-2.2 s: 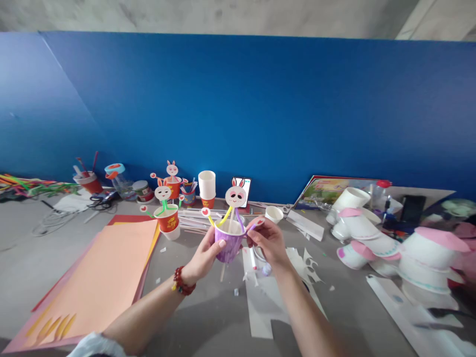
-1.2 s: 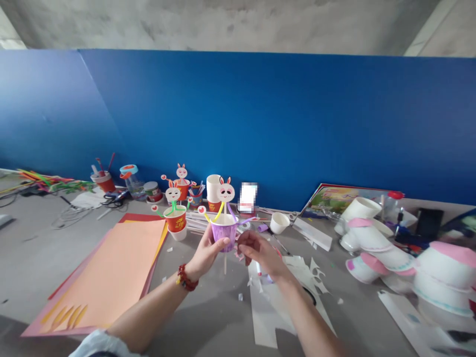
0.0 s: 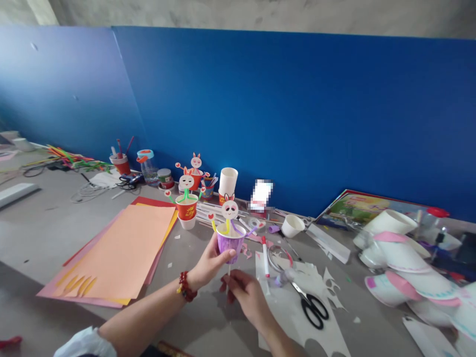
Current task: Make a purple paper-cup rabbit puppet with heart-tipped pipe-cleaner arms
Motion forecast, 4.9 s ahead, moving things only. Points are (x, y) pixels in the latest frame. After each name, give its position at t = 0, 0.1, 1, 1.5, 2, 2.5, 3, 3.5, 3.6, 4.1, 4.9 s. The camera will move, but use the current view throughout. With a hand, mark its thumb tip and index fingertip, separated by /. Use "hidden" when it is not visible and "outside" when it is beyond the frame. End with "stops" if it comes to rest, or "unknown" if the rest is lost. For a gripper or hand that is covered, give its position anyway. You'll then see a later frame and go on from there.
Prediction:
purple paper-cup rabbit puppet: (230, 244) (234, 250) (230, 245) (229, 243) (229, 243) (237, 254) (239, 256) (244, 258) (244, 258) (246, 260) (251, 264)
left hand: (233, 250)/(231, 232) (238, 258)/(237, 243) (234, 250)/(231, 236) (233, 248)/(230, 231) (233, 250)/(230, 232) (241, 264)/(240, 246) (242, 267)/(243, 250) (226, 245)/(234, 238) (226, 239)/(228, 239) (228, 240)/(228, 242) (234, 245)/(232, 244)
right hand: (225, 273)/(225, 288) (228, 271)/(227, 282) (222, 275)/(227, 291) (219, 281)/(222, 296) (218, 282)/(225, 296) (230, 273)/(230, 273) (234, 273)/(237, 259) (236, 276)/(237, 257) (236, 276)/(236, 258) (244, 272)/(240, 257) (259, 277)/(254, 241)

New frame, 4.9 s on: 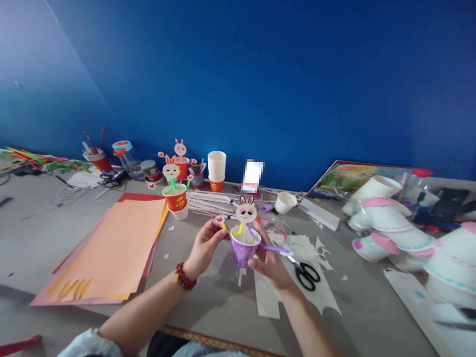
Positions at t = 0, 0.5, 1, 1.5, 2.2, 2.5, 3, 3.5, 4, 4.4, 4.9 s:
purple paper-cup rabbit puppet: (244, 247) (242, 247) (246, 247) (244, 232) (233, 241) (234, 247) (234, 259) stops
white and purple glue stick: (274, 255) (274, 255) (274, 255) (274, 255) (380, 322) (353, 294) (301, 237) (301, 231) (275, 225) (268, 234) (257, 242)
purple glue stick cap: (266, 208) (266, 208) (266, 208) (266, 208) (266, 208) (266, 208) (266, 208) (262, 208) (256, 207) (250, 219) (248, 234)
left hand: (227, 230)/(225, 229) (228, 232)/(224, 229) (235, 230)/(232, 229) (231, 220)/(230, 218) (217, 228)/(215, 227) (218, 232)/(218, 235) (220, 238)/(209, 250) (284, 205)/(281, 202) (261, 203)/(259, 206) (257, 223)/(261, 214) (251, 240)/(258, 224)
right hand: (252, 259)/(247, 224) (258, 243)/(249, 243) (242, 225)/(245, 233) (431, 291)/(468, 288) (362, 325)/(413, 330) (342, 292)/(368, 287) (304, 233)/(303, 224) (297, 232)/(297, 221) (273, 229)/(274, 219) (263, 238)/(265, 220) (252, 243)/(251, 232)

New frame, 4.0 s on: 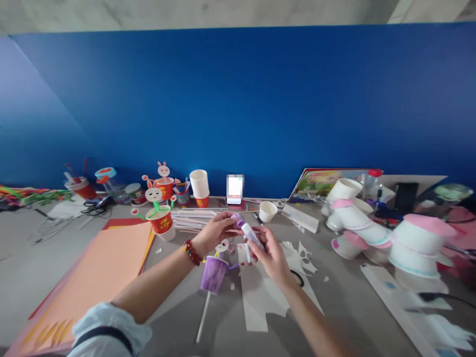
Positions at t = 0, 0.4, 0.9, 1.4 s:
white and purple glue stick: (251, 236) (245, 246) (237, 255) (244, 216)
purple glue stick cap: (237, 219) (231, 233) (231, 248) (247, 210)
left hand: (238, 216)/(238, 219) (232, 237)/(237, 228) (229, 255)/(234, 238) (207, 251)/(212, 250)
right hand: (250, 240)/(252, 230) (240, 251)/(242, 233) (233, 257)/(231, 245) (242, 213)/(246, 216)

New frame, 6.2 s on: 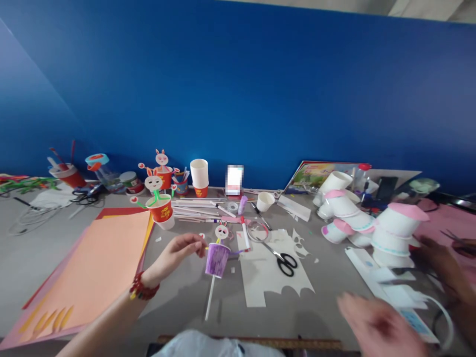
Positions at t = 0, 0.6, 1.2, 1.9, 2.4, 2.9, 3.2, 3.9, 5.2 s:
purple paper-cup rabbit puppet: (217, 259) (221, 256) (213, 247) (213, 257) (212, 250) (212, 249) (217, 252) (216, 250) (212, 249)
left hand: (202, 240)/(206, 246) (222, 263)/(214, 254) (214, 258)/(210, 235) (216, 269)/(216, 238) (215, 261)/(213, 234) (217, 261)/(213, 232) (219, 266)/(217, 237) (222, 263)/(216, 236) (218, 255)/(211, 233)
right hand: (355, 293)/(338, 306) (235, 258)/(233, 261) (234, 248)/(227, 236) (223, 241)/(227, 248) (233, 238)/(227, 232) (232, 249)/(229, 243) (230, 230)/(226, 224) (218, 227)/(222, 224) (214, 233)/(215, 233)

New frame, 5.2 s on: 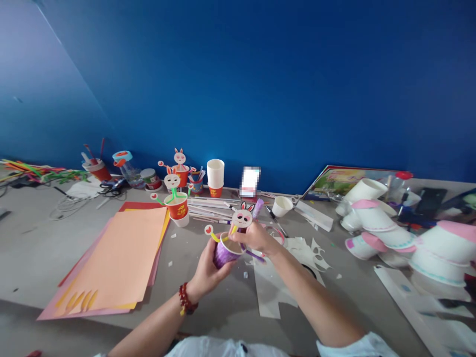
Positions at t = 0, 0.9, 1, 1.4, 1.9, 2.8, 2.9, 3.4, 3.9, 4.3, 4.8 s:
purple paper-cup rabbit puppet: (227, 252) (222, 246) (222, 246) (224, 246) (230, 248) (239, 252) (240, 252) (238, 261) (243, 267) (243, 269) (239, 279)
left hand: (233, 259)/(226, 235) (226, 251)/(221, 233) (226, 252)/(221, 233) (228, 254)/(222, 235) (235, 259)/(228, 238) (255, 250)/(259, 250) (254, 250)/(258, 251) (249, 240)/(253, 241) (254, 245)/(259, 246) stops
right hand: (230, 236)/(231, 237) (245, 254)/(243, 242) (242, 252)/(241, 241) (239, 250)/(241, 239) (235, 252)/(236, 228) (236, 253)/(243, 223) (236, 253)/(243, 222) (268, 249)/(268, 239) (266, 246)/(268, 249) (268, 248)/(270, 252) (273, 256)/(268, 257)

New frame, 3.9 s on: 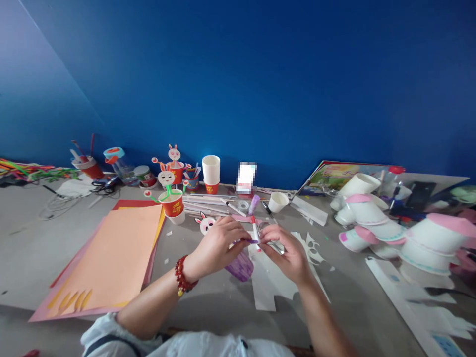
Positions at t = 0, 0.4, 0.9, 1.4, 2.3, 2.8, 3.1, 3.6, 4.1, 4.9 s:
purple paper-cup rabbit puppet: (238, 263) (238, 266) (234, 275) (241, 258) (239, 267) (238, 266) (239, 269) (237, 260) (237, 267) (244, 261)
right hand: (261, 242)/(263, 245) (264, 244)/(265, 248) (268, 251)/(263, 253) (262, 238)/(266, 242) (254, 236)/(257, 235) (251, 234)/(254, 236) (251, 233)/(256, 238) (250, 234)/(255, 240) (250, 237)/(255, 244) (255, 235)/(260, 240)

